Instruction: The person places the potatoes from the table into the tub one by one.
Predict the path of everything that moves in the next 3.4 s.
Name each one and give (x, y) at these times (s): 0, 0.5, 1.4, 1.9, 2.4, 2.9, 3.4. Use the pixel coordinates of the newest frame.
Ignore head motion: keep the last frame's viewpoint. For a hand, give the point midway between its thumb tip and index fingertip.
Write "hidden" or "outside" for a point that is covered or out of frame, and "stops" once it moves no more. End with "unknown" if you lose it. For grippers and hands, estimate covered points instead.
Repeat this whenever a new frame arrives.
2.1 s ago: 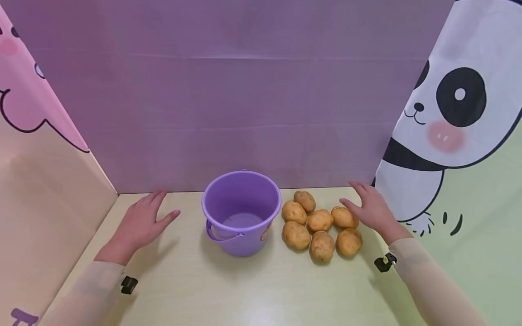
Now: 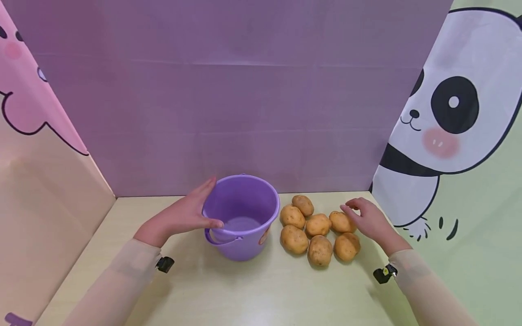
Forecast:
oval yellow potato: (343, 222) (343, 222) (343, 222) (341, 221) (340, 217) (337, 204) (324, 191)
right hand: (333, 205) (336, 207) (325, 213) (322, 217) (323, 214) (320, 202) (307, 191)

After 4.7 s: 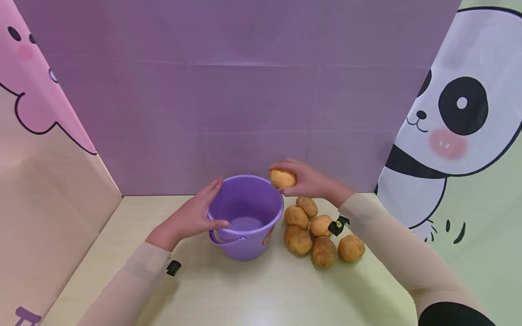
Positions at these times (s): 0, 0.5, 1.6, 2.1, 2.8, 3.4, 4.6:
oval yellow potato: (283, 178) (266, 179) (243, 185) (241, 188) (243, 228) stops
right hand: (267, 181) (251, 182) (230, 188) (227, 191) (230, 190) (256, 188) (323, 226)

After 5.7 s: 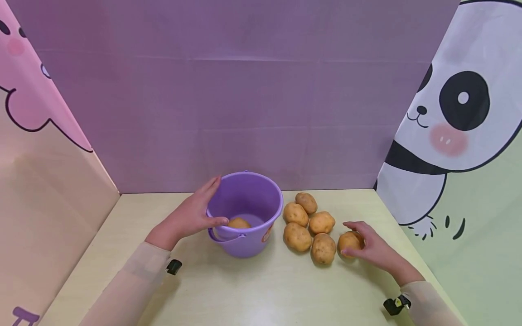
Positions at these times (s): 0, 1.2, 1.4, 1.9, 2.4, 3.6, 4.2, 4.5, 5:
round golden potato: (351, 244) (351, 242) (352, 239) (348, 225) (334, 211) (293, 189) (274, 187) (266, 187) (254, 187)
right hand: (333, 235) (333, 239) (333, 237) (329, 222) (316, 209) (275, 190) (258, 190) (251, 190) (239, 190)

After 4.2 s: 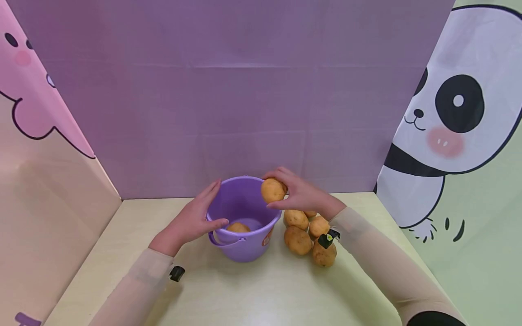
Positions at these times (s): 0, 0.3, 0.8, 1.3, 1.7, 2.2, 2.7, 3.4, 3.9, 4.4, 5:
round golden potato: (273, 190) (266, 191) (254, 191) (244, 190) (240, 191) (236, 192) (239, 213) (253, 224) stops
right hand: (258, 193) (251, 194) (240, 194) (231, 193) (226, 195) (223, 196) (223, 196) (235, 194) (265, 196) (293, 214) (308, 233)

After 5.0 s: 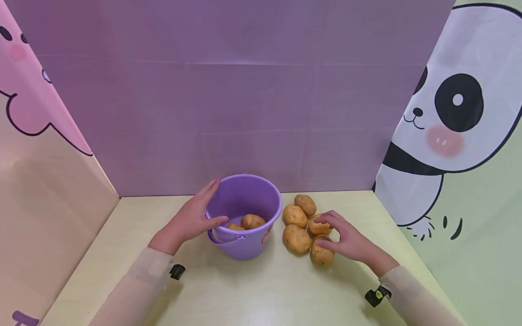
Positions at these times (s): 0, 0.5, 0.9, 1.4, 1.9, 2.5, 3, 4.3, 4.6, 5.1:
large brownish potato: (322, 251) (322, 251) (322, 251) (323, 251) (323, 253) (323, 255) (324, 251) (315, 215) (311, 211) (301, 200)
right hand: (307, 231) (311, 237) (310, 242) (308, 249) (306, 251) (305, 253) (306, 248) (297, 216) (294, 210) (285, 200)

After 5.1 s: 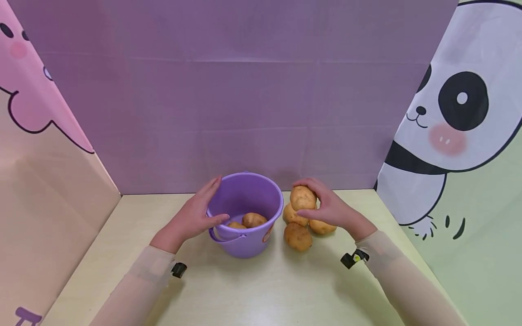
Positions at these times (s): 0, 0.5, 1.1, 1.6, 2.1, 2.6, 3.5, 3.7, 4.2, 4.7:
large brownish potato: (303, 199) (286, 191) (268, 186) (255, 185) (241, 186) (235, 188) (232, 195) (236, 214) stops
right hand: (286, 199) (270, 191) (253, 187) (240, 186) (229, 187) (222, 189) (219, 192) (219, 192) (227, 184) (261, 180)

